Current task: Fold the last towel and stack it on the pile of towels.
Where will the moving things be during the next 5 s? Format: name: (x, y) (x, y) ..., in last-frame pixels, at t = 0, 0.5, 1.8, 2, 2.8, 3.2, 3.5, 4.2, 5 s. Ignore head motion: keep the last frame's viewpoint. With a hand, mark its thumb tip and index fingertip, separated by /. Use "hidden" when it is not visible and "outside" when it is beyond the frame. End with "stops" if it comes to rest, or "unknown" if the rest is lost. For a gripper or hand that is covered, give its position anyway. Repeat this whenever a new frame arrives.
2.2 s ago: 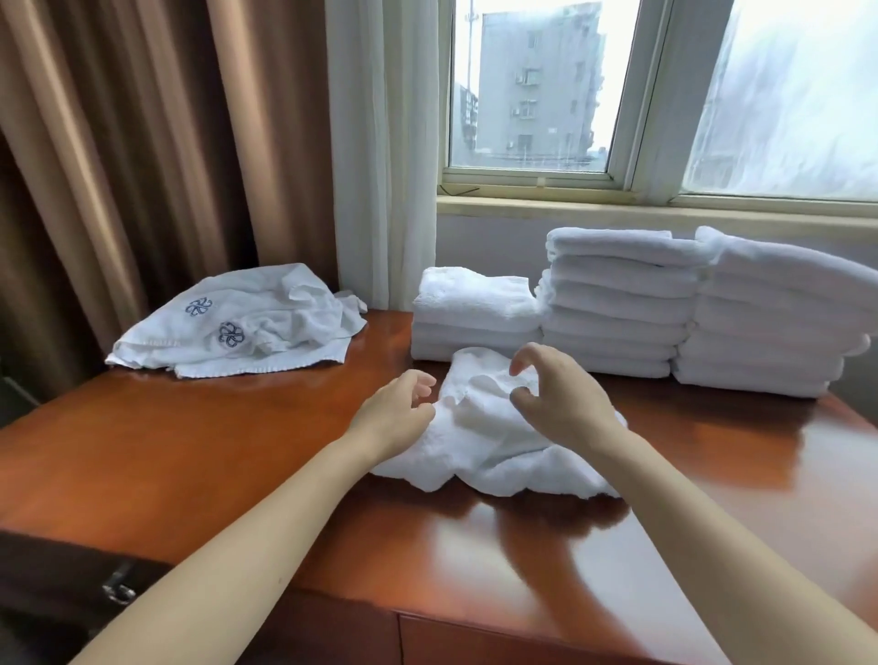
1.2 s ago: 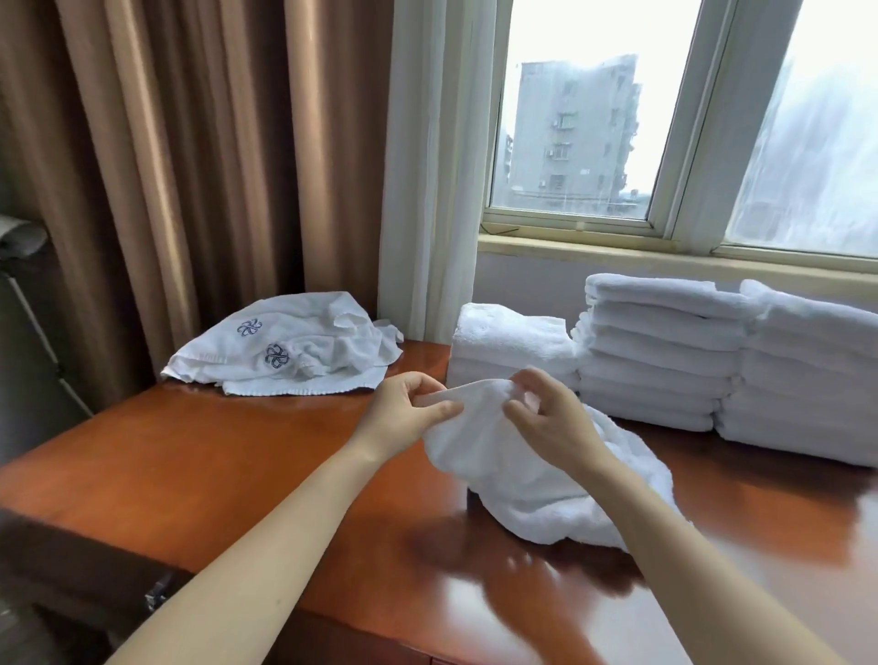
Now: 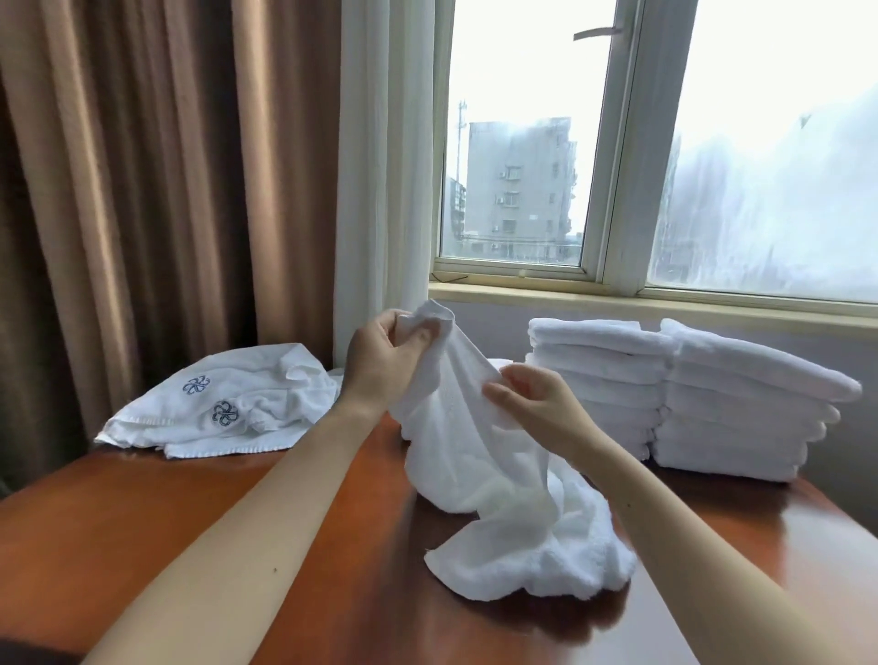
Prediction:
white terry towel: (508, 480) (478, 495) (469, 490) (467, 489) (435, 488) (448, 482) (443, 464) (467, 468) (400, 492)
left hand: (433, 321)/(420, 338) (450, 388)/(446, 336) (487, 413)/(481, 407) (461, 393)/(453, 398) (415, 412)/(409, 400) (423, 402)/(422, 399) (439, 344)/(444, 344) (456, 309)/(464, 288) (339, 279)/(353, 287)
right hand: (487, 386)/(504, 405) (465, 384)/(485, 406) (481, 404)/(484, 415) (504, 428)/(498, 420) (469, 494)/(461, 487) (443, 403)/(447, 405) (440, 351)/(444, 351) (442, 285)/(459, 285) (469, 446)/(479, 447)

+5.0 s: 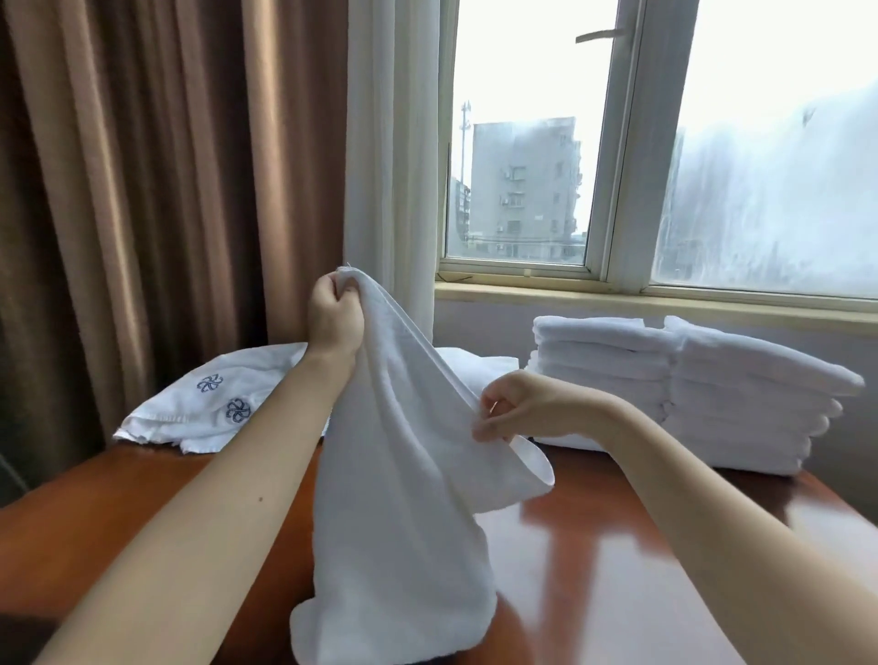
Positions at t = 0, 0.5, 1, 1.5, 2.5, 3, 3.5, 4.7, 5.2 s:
white terry towel: (409, 480) (400, 494) (435, 423) (438, 393) (395, 397) (255, 337) (263, 473) (283, 551) (287, 554)
left hand: (348, 277)/(362, 285) (317, 300)/(326, 305) (289, 269)/(294, 274) (286, 209)/(292, 226) (202, 192)/(216, 214) (8, 220)/(32, 229) (11, 388)/(29, 428) (110, 507)/(104, 521) (132, 515)/(134, 477)
right hand: (475, 437)/(485, 437) (520, 462)/(528, 455) (549, 304)/(541, 310) (598, 233)/(595, 240) (540, 220)/(543, 222) (403, 225)/(403, 231) (406, 328)/(408, 343) (391, 445)/(399, 458) (392, 456)/(405, 454)

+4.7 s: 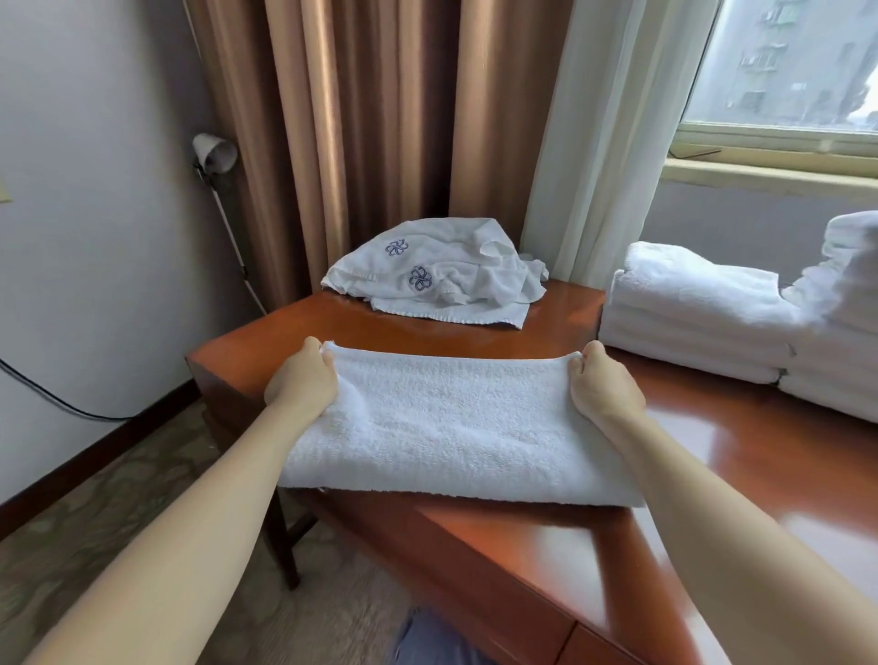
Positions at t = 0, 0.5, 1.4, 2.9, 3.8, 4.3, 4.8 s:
white terry towel: (456, 425) (460, 429) (534, 475) (748, 582) (771, 534) (797, 557) (812, 633)
left hand: (321, 343)/(316, 354) (336, 355)/(339, 322) (554, 411)/(548, 414) (728, 456)/(723, 411) (762, 464)/(765, 452) (770, 593)/(786, 590) outside/(717, 649)
right hand: (582, 352)/(588, 369) (581, 364)/(596, 366) (632, 444)/(613, 466) (818, 505)/(804, 458) (834, 493)/(826, 493) outside/(849, 620) outside

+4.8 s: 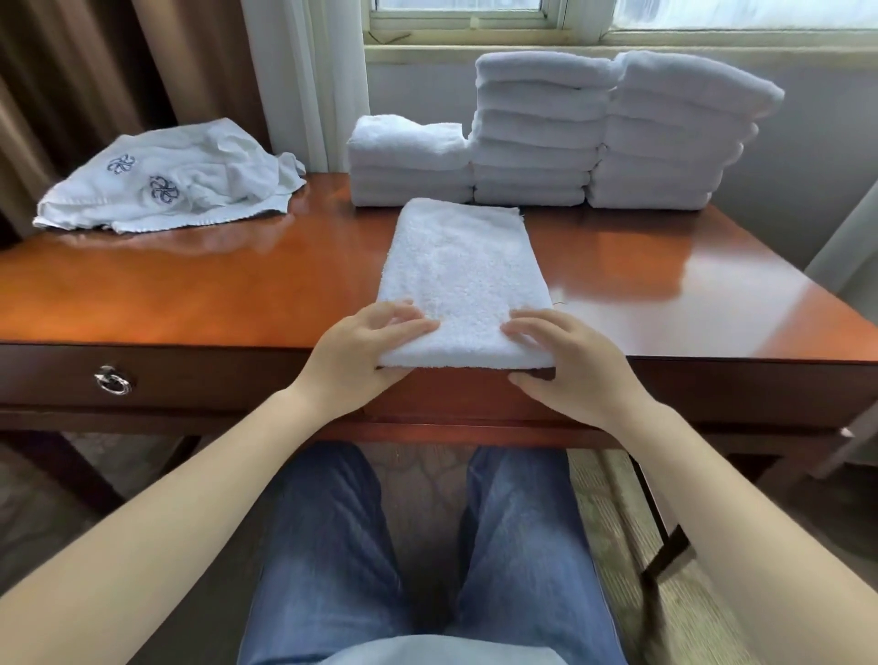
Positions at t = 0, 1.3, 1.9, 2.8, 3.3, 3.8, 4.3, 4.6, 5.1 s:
white terry towel: (464, 285) (465, 249) (465, 277) (463, 254) (461, 260) (464, 268) (445, 243) (408, 156) (409, 98)
left hand: (415, 359)/(429, 323) (420, 147)/(404, 176) (423, 196)/(409, 206) (428, 206)/(400, 189) (426, 231)/(418, 216) (424, 247)/(424, 214) (399, 217)/(398, 173) (358, 127)/(347, 77) (370, 67)/(361, 27)
right hand: (515, 375)/(505, 332) (515, 167)/(514, 179) (504, 202)/(513, 213) (503, 206)/(512, 194) (502, 237)/(498, 233) (499, 254)/(498, 227) (482, 220)/(479, 177) (447, 133)/(442, 100) (451, 65)/(438, 46)

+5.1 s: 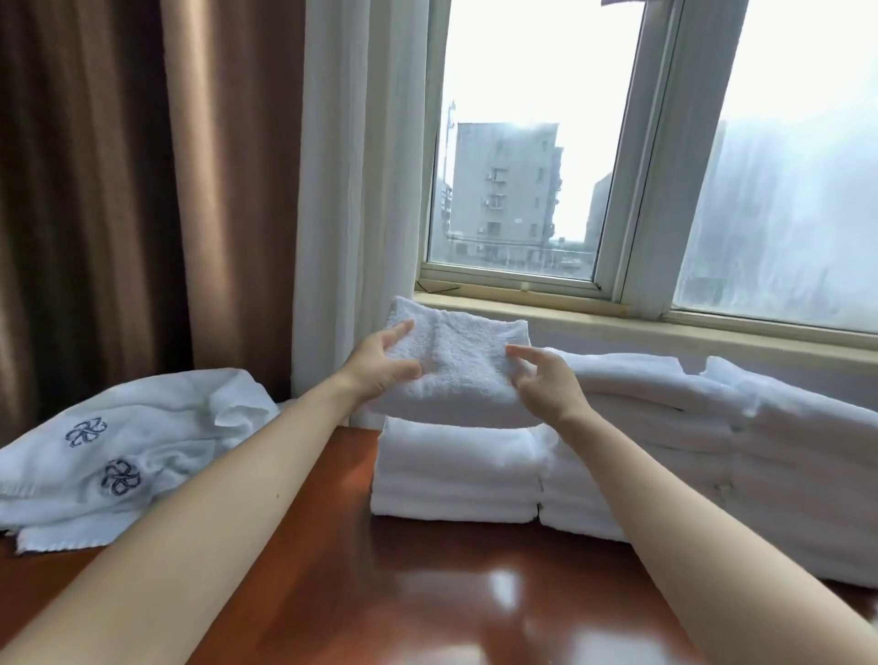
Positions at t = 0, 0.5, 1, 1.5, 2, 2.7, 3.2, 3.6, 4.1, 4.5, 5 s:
white terry towel: (456, 366) (455, 406) (454, 403) (465, 402) stops
white towel with purple flower: (130, 439) (130, 439) (130, 439) (130, 439) (130, 439) (154, 448) (116, 450) (140, 572) (203, 655) outside outside
crumpled white towels with flower emblem: (123, 500) (123, 500) (123, 500) (123, 500) (123, 500) (123, 500) (123, 500) (62, 496) (100, 553) (72, 586) (152, 559)
left hand: (422, 369)/(416, 320) (431, 401)/(417, 374) (423, 395)/(412, 385) (247, 502)/(260, 448) (117, 507)/(138, 461) (101, 467)/(122, 460) (46, 424)/(62, 422) (182, 495)/(188, 504) (347, 589)/(350, 587) (311, 573)/(333, 590) (272, 625)/(286, 549)
right hand: (521, 373)/(504, 347) (519, 421)/(515, 393) (512, 411)/(499, 416) (349, 475)/(323, 447) (222, 481)/(207, 455) (220, 433)/(211, 431) (214, 413)/(174, 415) (290, 495)/(242, 496) outside/(350, 609) (376, 626)/(348, 632) outside

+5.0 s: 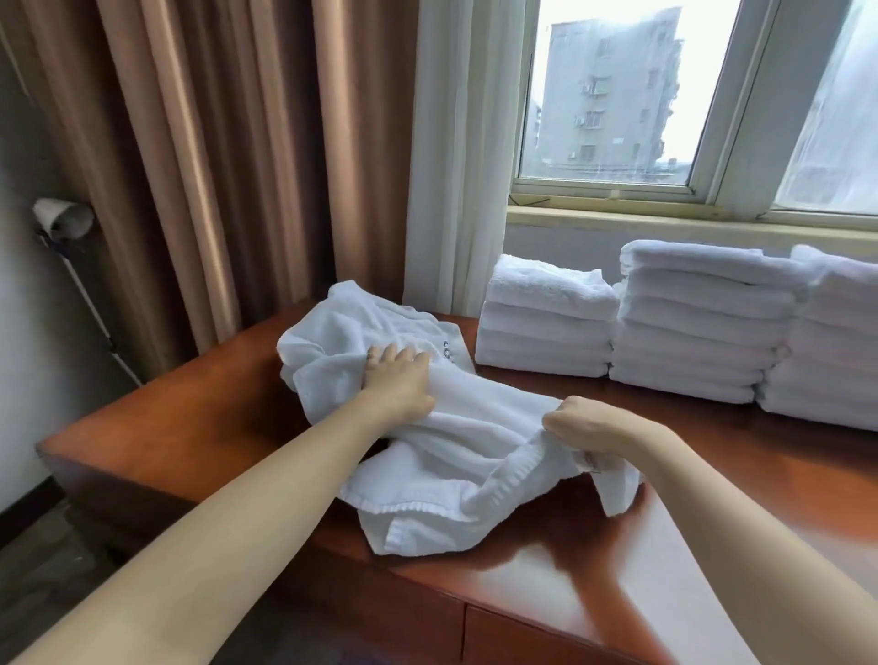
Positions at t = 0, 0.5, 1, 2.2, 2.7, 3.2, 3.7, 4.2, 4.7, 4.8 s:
white towel with purple flower: (460, 446) (538, 483) (608, 499) (681, 496) (668, 485) (660, 498) (673, 491) (676, 487) (692, 497) (689, 493)
crumpled white towels with flower emblem: (354, 350) (368, 368) stops
left hand: (424, 393)/(426, 359) (512, 397)/(508, 385) (546, 399)/(531, 407) (619, 359)/(599, 367) (641, 329)/(631, 337) (612, 332)/(586, 339) (542, 325)/(537, 341) (546, 331)/(546, 344) (539, 345)/(544, 357) (540, 345)/(548, 359)
right hand: (559, 428)/(566, 437) (506, 411)/(497, 391) (604, 397)/(590, 375) (739, 328)/(731, 328) (702, 354)/(698, 302) (699, 361)/(694, 361) (566, 451)/(564, 440) (510, 502)/(494, 488) (534, 415)/(534, 422) (547, 389)/(550, 399)

